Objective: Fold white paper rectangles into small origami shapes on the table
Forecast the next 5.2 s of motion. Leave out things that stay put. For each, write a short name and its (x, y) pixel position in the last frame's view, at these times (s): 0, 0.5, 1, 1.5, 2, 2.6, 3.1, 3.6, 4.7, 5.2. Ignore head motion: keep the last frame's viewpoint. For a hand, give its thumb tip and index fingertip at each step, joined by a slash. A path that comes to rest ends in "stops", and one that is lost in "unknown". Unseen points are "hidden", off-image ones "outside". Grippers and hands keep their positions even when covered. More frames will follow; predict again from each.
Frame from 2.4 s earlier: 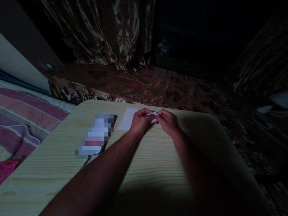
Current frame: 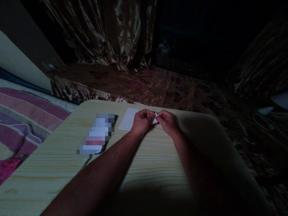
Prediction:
small folded white paper origami: (155, 118) (155, 116) (155, 116) (156, 116) (155, 116) (157, 116) (155, 115) (156, 118) (154, 113) (154, 112)
left hand: (156, 115)/(154, 116) (157, 117)/(155, 118) (157, 118)/(156, 118) (157, 117)/(156, 118) (157, 117)/(155, 119) (160, 120)/(157, 119) (154, 115)/(150, 110) (156, 116)/(155, 111) (156, 117)/(155, 116) (155, 115)/(155, 117)
right hand: (156, 117)/(158, 118) (157, 116)/(158, 118) (158, 115)/(159, 117) (158, 116)/(159, 117) (159, 116)/(160, 117) (160, 114)/(160, 115) (157, 118)/(159, 118) (158, 116)/(159, 115) (159, 115)/(162, 110) (158, 116)/(159, 112)

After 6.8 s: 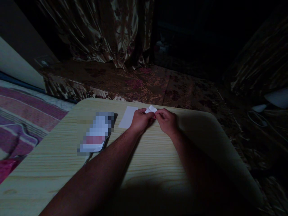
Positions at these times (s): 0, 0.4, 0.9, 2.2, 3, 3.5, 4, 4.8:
small folded white paper origami: (151, 109) (152, 109) (153, 110) (153, 111) (153, 111) (152, 111) (153, 112) (154, 119)

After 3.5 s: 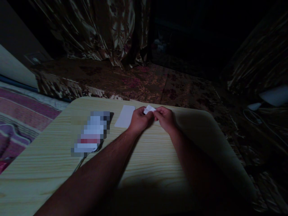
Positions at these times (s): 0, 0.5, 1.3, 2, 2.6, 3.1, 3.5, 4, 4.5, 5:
small folded white paper origami: (149, 110) (150, 110) (151, 117) (151, 121) (154, 121) (154, 121) (155, 123) (155, 123) (156, 122) (155, 119)
left hand: (153, 112)/(152, 113) (154, 114)/(153, 114) (152, 113)/(150, 115) (154, 116)/(150, 117) (155, 117)/(154, 117) (155, 119)/(154, 114) (155, 120)/(153, 114) (155, 121)/(152, 113) (157, 120)/(152, 113) (157, 118)/(153, 114)

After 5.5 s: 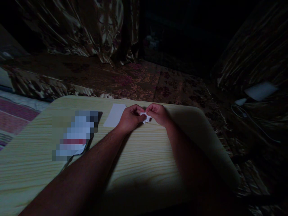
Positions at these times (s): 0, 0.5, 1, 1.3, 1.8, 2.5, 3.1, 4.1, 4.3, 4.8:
small folded white paper origami: (146, 118) (146, 117) (145, 117) (146, 118) (145, 117) (144, 112) stops
left hand: (148, 117)/(144, 113) (148, 116)/(144, 113) (146, 116)/(143, 111) (146, 117)/(142, 110) (148, 116)/(144, 109) (146, 115)/(142, 106) (147, 114)/(144, 110) (145, 111)/(142, 112) (145, 111)/(141, 113) (143, 109)/(141, 113)

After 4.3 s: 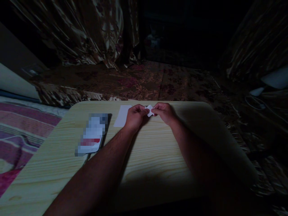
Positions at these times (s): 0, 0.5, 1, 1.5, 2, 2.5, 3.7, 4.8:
small folded white paper origami: (150, 110) (149, 110) (150, 110) (149, 107) (150, 107) (149, 106) (149, 103) (149, 109)
left hand: (149, 110)/(146, 111) (148, 108)/(146, 111) (147, 106)/(147, 111) (150, 109)/(148, 112) (150, 110)/(147, 112) (148, 108)/(145, 111) (146, 106)/(145, 105) (148, 111)/(148, 106)
right hand: (151, 110)/(154, 111) (151, 109)/(153, 111) (152, 107)/(153, 110) (150, 111)/(153, 113) (151, 110)/(152, 110) (150, 108)/(153, 110) (149, 108)/(150, 107) (150, 109)/(150, 106)

